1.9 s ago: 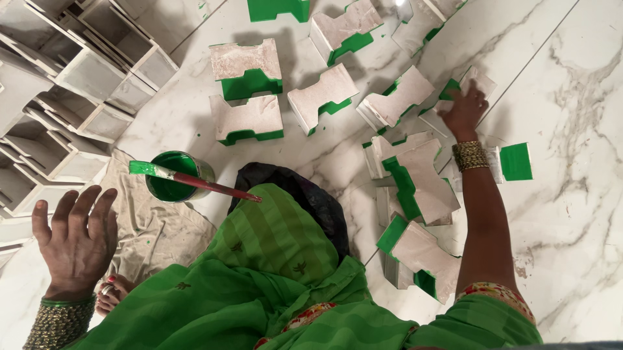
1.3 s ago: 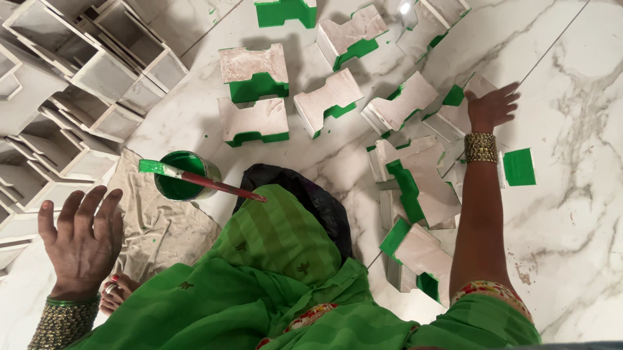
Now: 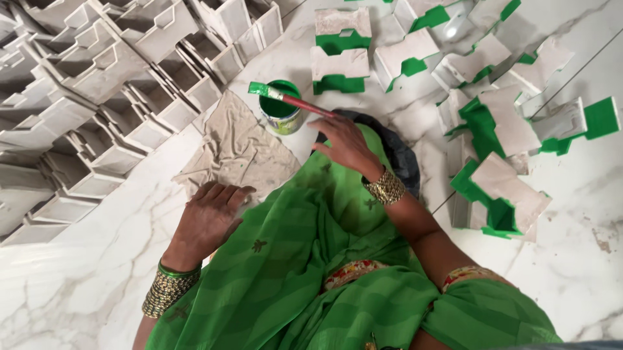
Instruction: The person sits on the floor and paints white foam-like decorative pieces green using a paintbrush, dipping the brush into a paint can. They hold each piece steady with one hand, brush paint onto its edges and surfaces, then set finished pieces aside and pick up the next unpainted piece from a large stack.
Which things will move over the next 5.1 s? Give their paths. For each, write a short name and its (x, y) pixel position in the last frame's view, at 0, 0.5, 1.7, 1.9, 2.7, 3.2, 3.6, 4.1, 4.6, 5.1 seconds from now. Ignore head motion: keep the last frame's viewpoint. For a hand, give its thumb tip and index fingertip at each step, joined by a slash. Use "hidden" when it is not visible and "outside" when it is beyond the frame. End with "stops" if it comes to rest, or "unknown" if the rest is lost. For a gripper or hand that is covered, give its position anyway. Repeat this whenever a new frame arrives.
red-handled paintbrush: (292, 101) (301, 96) (324, 25) (313, 36) (320, 42) (330, 38) (328, 34) (323, 35) (324, 44) (318, 46)
white U-shaped foam piece with long notched sides: hidden hidden (1, 198) (1, 198) outside outside outside outside (112, 171) (186, 169)
white U-shaped foam piece: hidden hidden (1, 206) (1, 206) outside outside outside outside (106, 175) (184, 165)
left hand: (242, 221)/(249, 188) (243, 213)/(243, 191) (253, 185)/(254, 171) (238, 182)/(236, 177) (37, 156)/outside (11, 180)/(11, 174) (63, 193)/(28, 192) (33, 201)/(33, 196) (160, 195)/(158, 193) (207, 195)/(204, 190)
right hand: (315, 148)/(311, 125) (318, 117)/(320, 92) (332, 39)/(342, 36) (331, 39)/(331, 43) (332, 48)/(331, 39) (345, 45)/(343, 34) (347, 43)/(345, 36) (340, 45)/(338, 35) (337, 49)/(338, 40) (330, 50)/(330, 42)

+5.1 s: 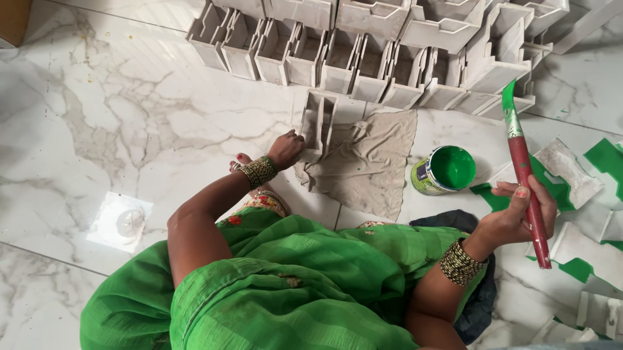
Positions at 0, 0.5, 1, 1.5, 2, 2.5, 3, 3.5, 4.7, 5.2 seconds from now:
red-handled paintbrush: (524, 173) (520, 172) (520, 163) (507, 149) (514, 162) (525, 161) (550, 188) (538, 221) (523, 206) (507, 194)
white U-shaped foam piece with long notched sides: (317, 126) (311, 126) (335, 114) (412, 156) (432, 147) (427, 145) (365, 68) (368, 81) (370, 88) (369, 88)
left hand: (302, 153)/(305, 147) (303, 145)/(304, 145) (304, 141)/(318, 137) (359, 180)/(377, 180) (367, 175)/(388, 141) (384, 182)/(385, 112) (351, 101)/(361, 89) (339, 125)/(349, 113) (335, 134)/(346, 112) (333, 134)/(344, 113)
right hand: (527, 186)/(533, 180) (529, 187)/(538, 174) (551, 198)/(538, 186) (463, 173)/(490, 167) (459, 176)/(493, 180) (477, 181)/(504, 181) (563, 244)/(569, 195) (530, 210)/(539, 206) (499, 193)/(518, 189) (487, 181)/(499, 177)

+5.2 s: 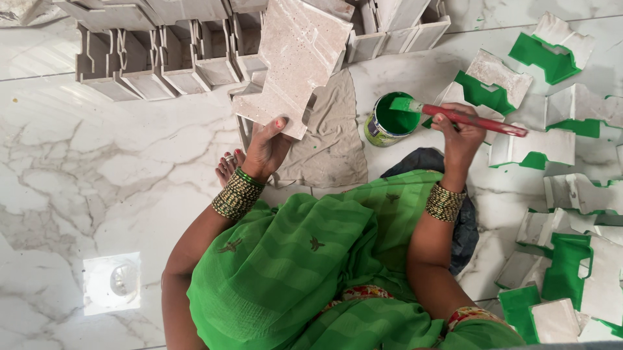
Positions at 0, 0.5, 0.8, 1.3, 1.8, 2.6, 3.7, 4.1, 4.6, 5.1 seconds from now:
red-handled paintbrush: (458, 117) (422, 116) (437, 119) (424, 114) (429, 116) (464, 127) (472, 127) (488, 124) (480, 144) (458, 149)
white U-shaped foam piece with long notched sides: (294, 66) (284, 66) (284, 65) (289, 70) (294, 71) (300, 71) (322, 85) (329, 89) (324, 87) (322, 86)
left hand: (280, 122)/(283, 97) (273, 120)/(278, 101) (273, 119)/(278, 101) (276, 122)/(277, 100) (277, 124)/(279, 100) (283, 123)/(283, 100) (320, 137)/(272, 83) (321, 124)/(275, 78) (320, 130)/(272, 78) (321, 130)/(270, 77)
right hand: (437, 111)/(445, 103) (405, 98)/(413, 97) (423, 100)/(433, 99) (402, 108)/(412, 104) (405, 109)/(417, 104) (451, 121)/(462, 114) (457, 121)/(469, 114) (479, 121)/(494, 115) (484, 158)/(508, 151) (450, 151)/(469, 147)

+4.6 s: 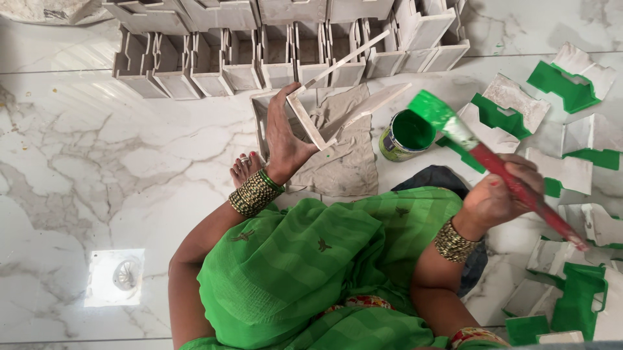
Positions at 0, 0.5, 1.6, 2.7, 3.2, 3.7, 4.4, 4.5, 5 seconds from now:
red-handled paintbrush: (492, 163) (470, 167) (481, 175) (420, 195) (415, 195) (396, 196) stops
left hand: (334, 138)/(292, 84) (334, 138)/(290, 84) (333, 139)/(293, 86) (334, 136)/(289, 84) (332, 135)/(289, 84) (326, 131)/(289, 82) stops
right hand: (495, 178)/(520, 173) (461, 168)/(481, 166) (469, 171)/(488, 172) (408, 192)/(422, 193) (402, 190)/(410, 194) (386, 192)/(388, 196) (388, 188)/(387, 190) (380, 188)/(379, 190) (382, 191)/(386, 191)

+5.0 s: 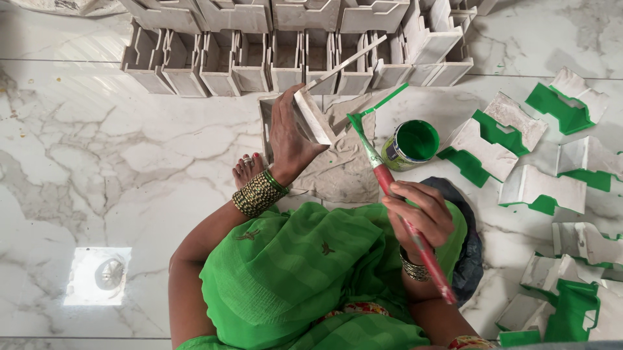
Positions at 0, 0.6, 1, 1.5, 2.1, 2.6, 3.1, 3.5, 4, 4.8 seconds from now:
red-handled paintbrush: (398, 202) (415, 196) (434, 190) (434, 198) (437, 204) (426, 209) (431, 210) (428, 214) (443, 209) (432, 193)
white U-shaped foam piece with long notched sides: (342, 94) (343, 96) (343, 95) (342, 92) (347, 92) (349, 94) (348, 93) (351, 94) (349, 88) (353, 88)
left hand: (332, 136)/(298, 86) (331, 137)/(298, 87) (332, 137)/(297, 86) (331, 132)/(295, 84) (335, 139)/(296, 86) (337, 138)/(295, 87) (334, 137)/(295, 87) (337, 136)/(299, 91) (335, 130)/(293, 84) (331, 117)/(293, 81)
right hand: (385, 198)/(390, 199) (406, 190)/(409, 191) (419, 182)/(428, 184) (416, 190)/(432, 193) (419, 198)/(439, 196) (411, 204)/(430, 202) (414, 202)/(432, 200) (410, 204)/(428, 208) (430, 206)/(453, 199) (435, 199)/(450, 189)

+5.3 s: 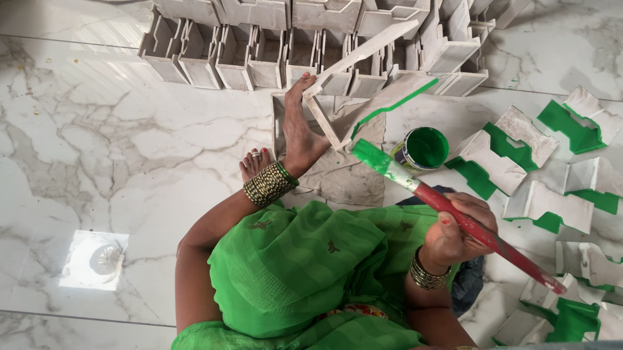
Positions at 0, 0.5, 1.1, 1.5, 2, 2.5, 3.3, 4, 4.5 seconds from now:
red-handled paintbrush: (453, 212) (436, 231) (415, 225) (419, 213) (462, 216) (421, 194) (422, 197) (420, 201) (427, 201)
white U-shaped foam piece with long notched sides: (363, 87) (362, 82) (369, 93) (376, 103) (369, 98) (372, 109) (380, 115) stops
left hand: (348, 128)/(308, 77) (350, 127)/(307, 76) (355, 131)/(319, 80) (363, 141)/(331, 88) (356, 137)/(328, 83) (357, 143)/(333, 89) (360, 149)/(346, 95) (369, 148)/(352, 97) (368, 149)/(352, 98)
right hand: (444, 212)/(462, 204) (425, 224)/(444, 223) (405, 220)/(425, 218) (406, 211)/(428, 210) (457, 222)/(479, 212) (407, 190)/(426, 193) (406, 194)/(420, 199) (408, 196)/(420, 200) (412, 196)/(424, 200)

